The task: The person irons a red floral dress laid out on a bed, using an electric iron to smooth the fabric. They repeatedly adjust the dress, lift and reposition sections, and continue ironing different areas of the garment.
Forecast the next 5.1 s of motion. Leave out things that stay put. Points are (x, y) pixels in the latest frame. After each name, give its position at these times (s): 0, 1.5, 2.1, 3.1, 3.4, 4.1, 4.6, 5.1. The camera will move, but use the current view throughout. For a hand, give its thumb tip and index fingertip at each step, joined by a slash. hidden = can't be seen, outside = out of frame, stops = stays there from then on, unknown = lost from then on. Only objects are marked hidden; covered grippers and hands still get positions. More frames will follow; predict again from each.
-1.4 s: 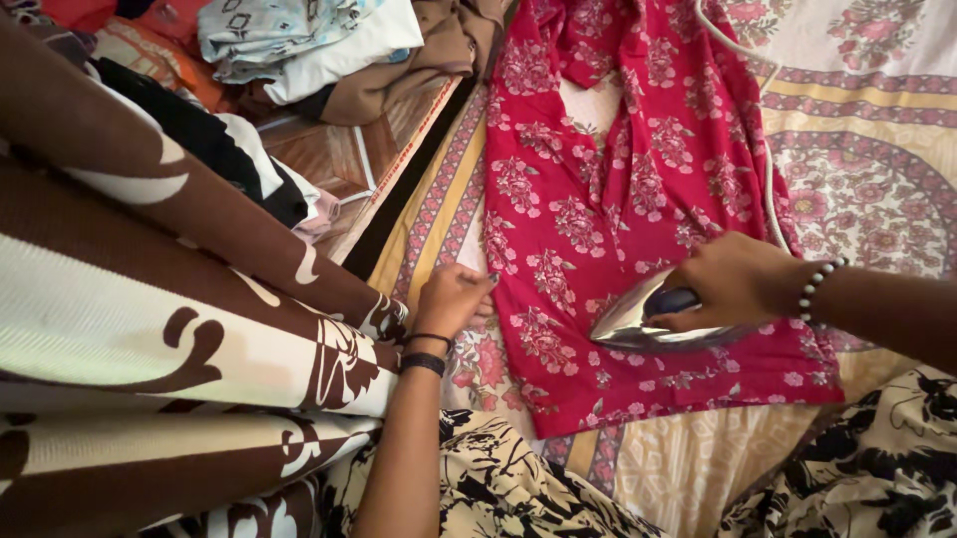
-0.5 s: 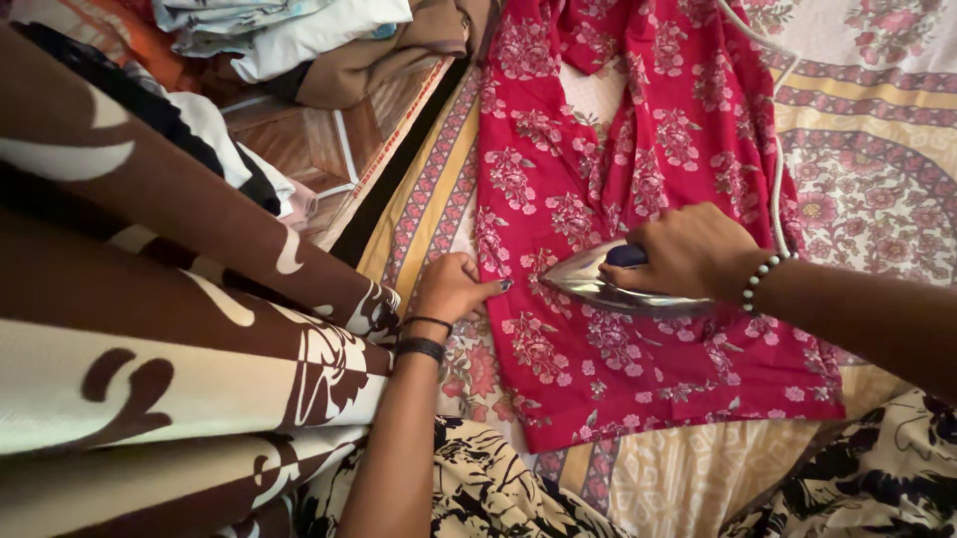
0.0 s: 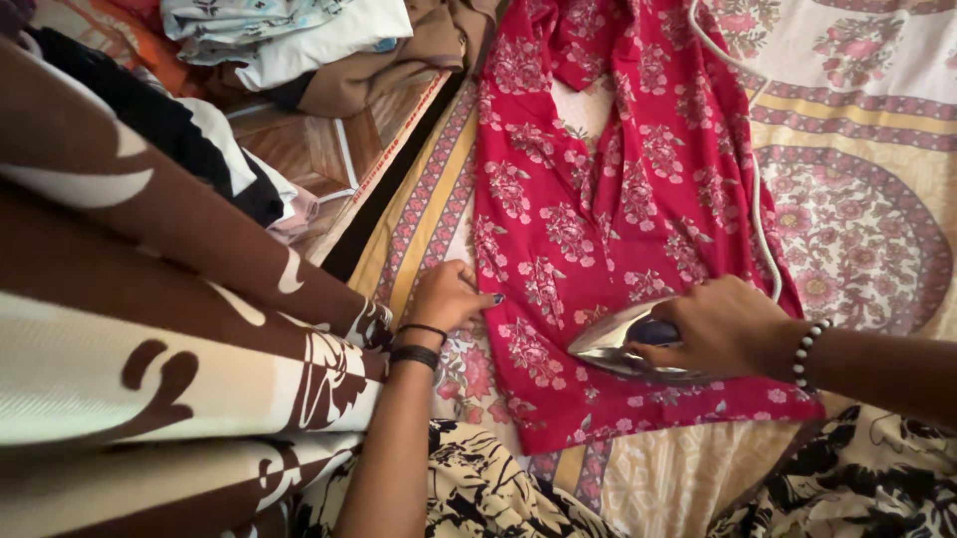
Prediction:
silver electric iron with blue handle: (658, 344) (604, 240) (606, 322) (571, 250) (591, 313) (568, 268) (553, 238) (564, 254)
left hand: (493, 299)/(474, 293) (477, 298)/(472, 309) (474, 294)/(468, 311) (472, 266)/(468, 264) (473, 267)/(468, 264) (470, 269)/(467, 266) (467, 267)/(466, 262) (468, 284)/(462, 271)
right hand: (638, 350)/(662, 326) (573, 215)/(612, 219) (592, 327)/(620, 297) (557, 241)/(591, 240) (587, 324)/(590, 303) (558, 271)/(580, 240) (534, 226)/(575, 208) (545, 248)/(588, 242)

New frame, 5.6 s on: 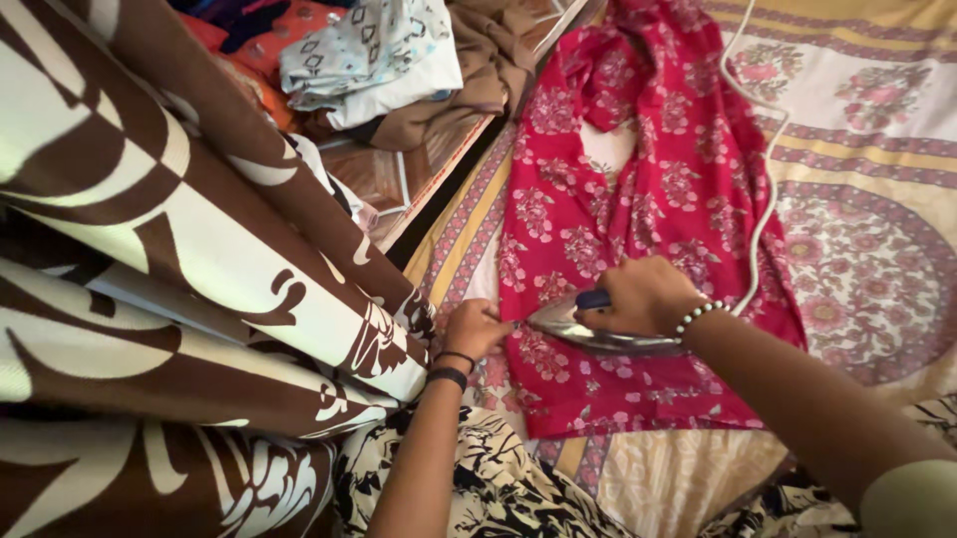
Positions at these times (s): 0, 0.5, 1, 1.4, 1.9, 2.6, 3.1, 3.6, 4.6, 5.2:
silver electric iron with blue handle: (604, 321) (606, 363) (616, 369) (609, 362) (593, 334) (574, 284) (570, 270) (574, 318) (572, 313) (558, 283)
left hand: (512, 326)/(504, 322) (509, 360)/(493, 348) (506, 363)/(494, 348) (510, 341)/(495, 350) (502, 321)/(492, 311) (501, 320)/(494, 318) (502, 317)/(495, 313) (494, 318)/(490, 316) (490, 299)/(486, 309) (508, 323)/(497, 321)
right hand: (580, 320)/(617, 312) (588, 367)/(621, 350) (586, 372)/(631, 354) (579, 363)/(633, 351) (562, 326)/(617, 325) (548, 268)/(602, 269) (546, 249)/(597, 253) (544, 304)/(589, 298) (547, 306)/(591, 296) (532, 266)/(581, 262)

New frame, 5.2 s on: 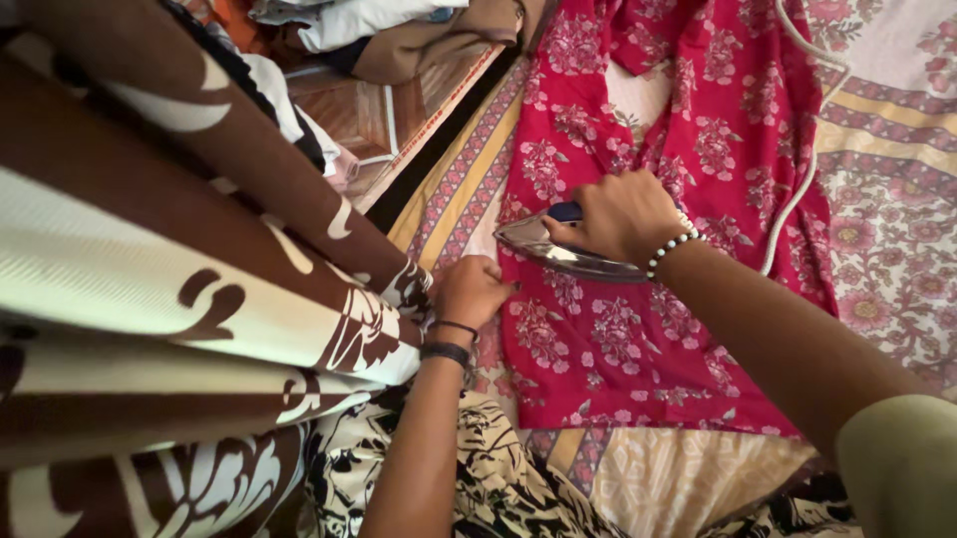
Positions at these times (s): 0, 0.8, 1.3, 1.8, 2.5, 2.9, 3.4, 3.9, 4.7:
silver electric iron with blue handle: (573, 244) (652, 344) (660, 353) (745, 278) (833, 328) (829, 239) (806, 273) (776, 248) (757, 268)
left hand: (510, 284)/(498, 280) (499, 309)/(490, 287) (514, 296)/(496, 291) (511, 296)/(494, 294) (667, 267)/(672, 231) (651, 188)/(637, 175) (637, 180)/(626, 185) (607, 186)/(603, 182) (607, 191)/(607, 181)
right hand: (544, 223)/(601, 221) (621, 348)/(679, 330) (650, 349)/(637, 317) (736, 244)/(750, 257) (831, 307)/(843, 297) (830, 200)/(857, 222) (802, 253)/(792, 252) (776, 235)/(774, 239) (751, 245)/(753, 257)

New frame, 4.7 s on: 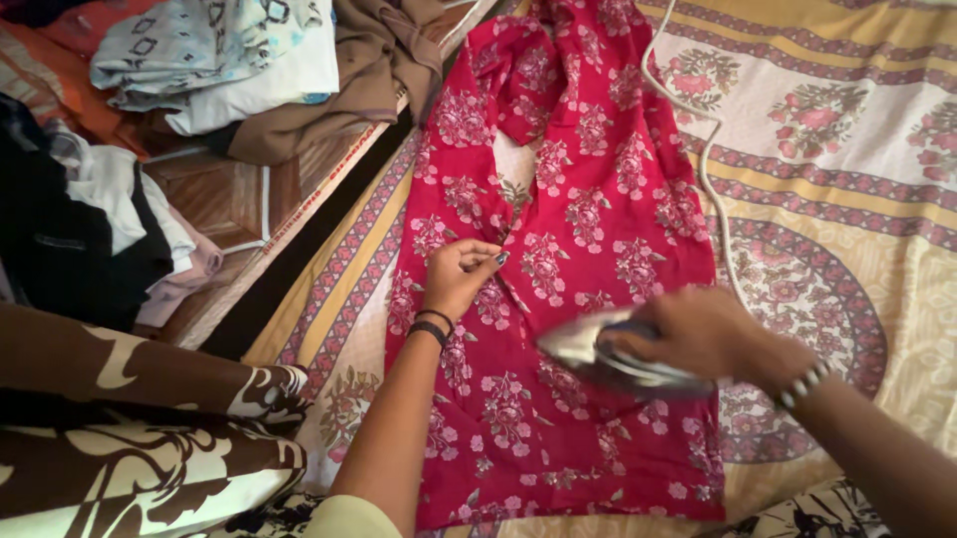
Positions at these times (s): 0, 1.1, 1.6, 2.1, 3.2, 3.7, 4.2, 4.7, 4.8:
silver electric iron with blue handle: (625, 354) (614, 270) (636, 370) (696, 303) (715, 385) (701, 308) (681, 304) (638, 341) (625, 349)
left hand: (497, 262)/(498, 251) (497, 256)/(496, 247) (494, 252)/(494, 241) (495, 251)/(491, 239) (482, 244)/(477, 231) (488, 246)/(484, 238) (489, 249)/(484, 240) (486, 245)/(483, 244) (493, 242)/(487, 241)
right hand: (614, 333)/(627, 339) (604, 242)/(649, 267) (625, 371)/(641, 357) (687, 291)/(710, 293) (705, 385)/(719, 368) (692, 296)/(715, 308) (680, 286)/(713, 290) (620, 340)/(640, 327) (615, 355)/(639, 330)

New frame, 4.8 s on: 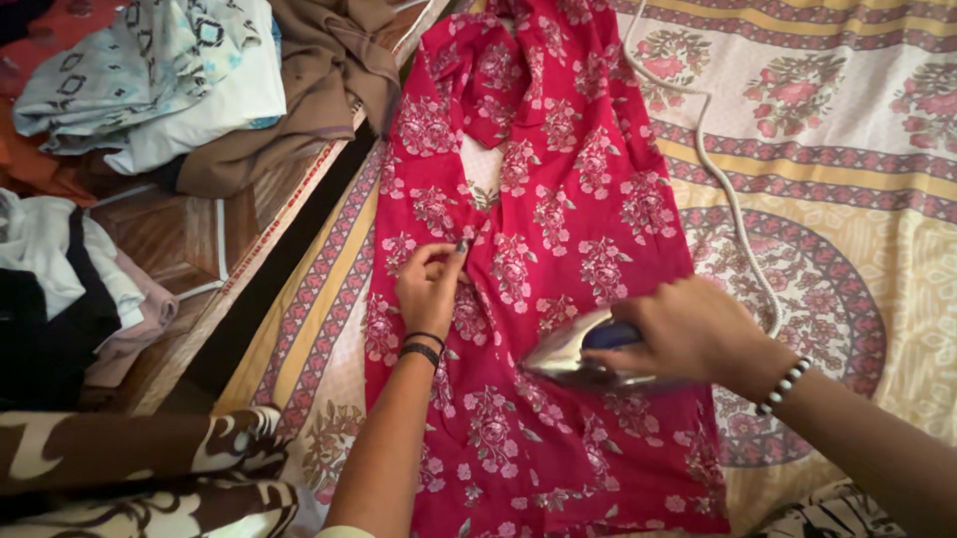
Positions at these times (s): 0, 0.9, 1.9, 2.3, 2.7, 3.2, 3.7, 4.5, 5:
silver electric iron with blue handle: (610, 351) (599, 318) (617, 227) (627, 239) (597, 199) (598, 285) (578, 206) (602, 183) (617, 195)
red floral dress: (531, 269) (515, 261) (520, 242) (522, 243) (517, 243) (520, 242) (526, 244) stops
left hand: (465, 253)/(459, 253) (467, 250)/(462, 243) (482, 193)/(479, 193) (473, 183)/(472, 192) (468, 183)/(467, 190) (471, 183)/(469, 189) (475, 184)/(470, 187) (463, 197)/(465, 196) (468, 187)/(472, 196)
right hand: (598, 361)/(623, 328) (601, 311)/(620, 286) (619, 200)/(646, 211) (626, 221)/(628, 217) (593, 172)/(615, 180) (596, 276)/(604, 263) (564, 192)/(587, 196) (595, 156)/(621, 164) (613, 173)/(643, 185)

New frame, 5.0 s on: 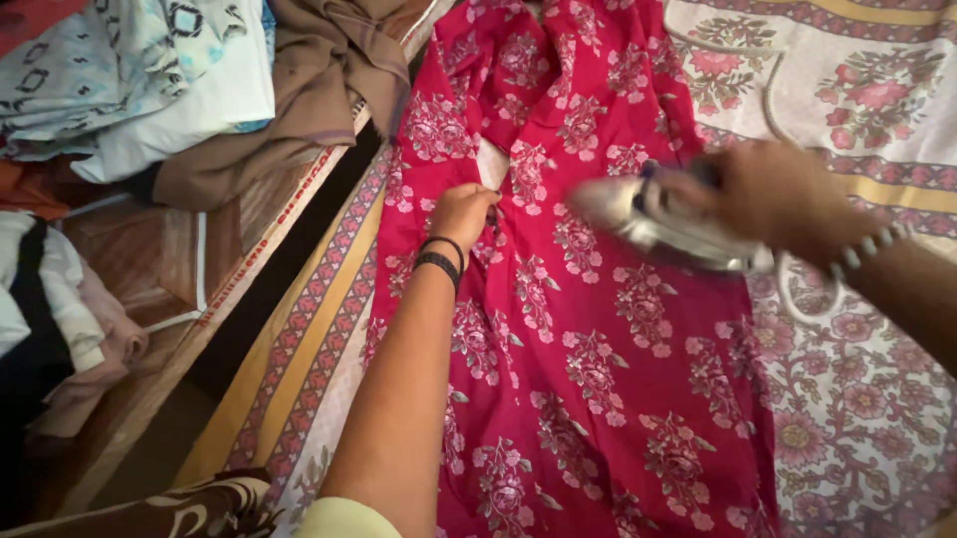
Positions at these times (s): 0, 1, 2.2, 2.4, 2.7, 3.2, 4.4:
silver electric iron with blue handle: (668, 220) (657, 172) (685, 452) (669, 372) (663, 270) (646, 335) (435, 373)
red floral dress: (556, 272) (555, 267) (550, 295) (538, 296) (538, 296) (529, 286) (541, 252)
left hand: (495, 195)/(497, 205) (496, 191)/(500, 200) (489, 232)/(470, 212) (395, 284)/(375, 263) (367, 333)/(365, 318) (395, 326)/(391, 317) (408, 321)/(410, 301)
right hand: (667, 196)/(700, 207) (640, 131)/(683, 159) (695, 473)/(702, 431) (676, 371)/(702, 346) (653, 233)/(701, 258) (655, 344)/(692, 329) (441, 353)/(423, 305)

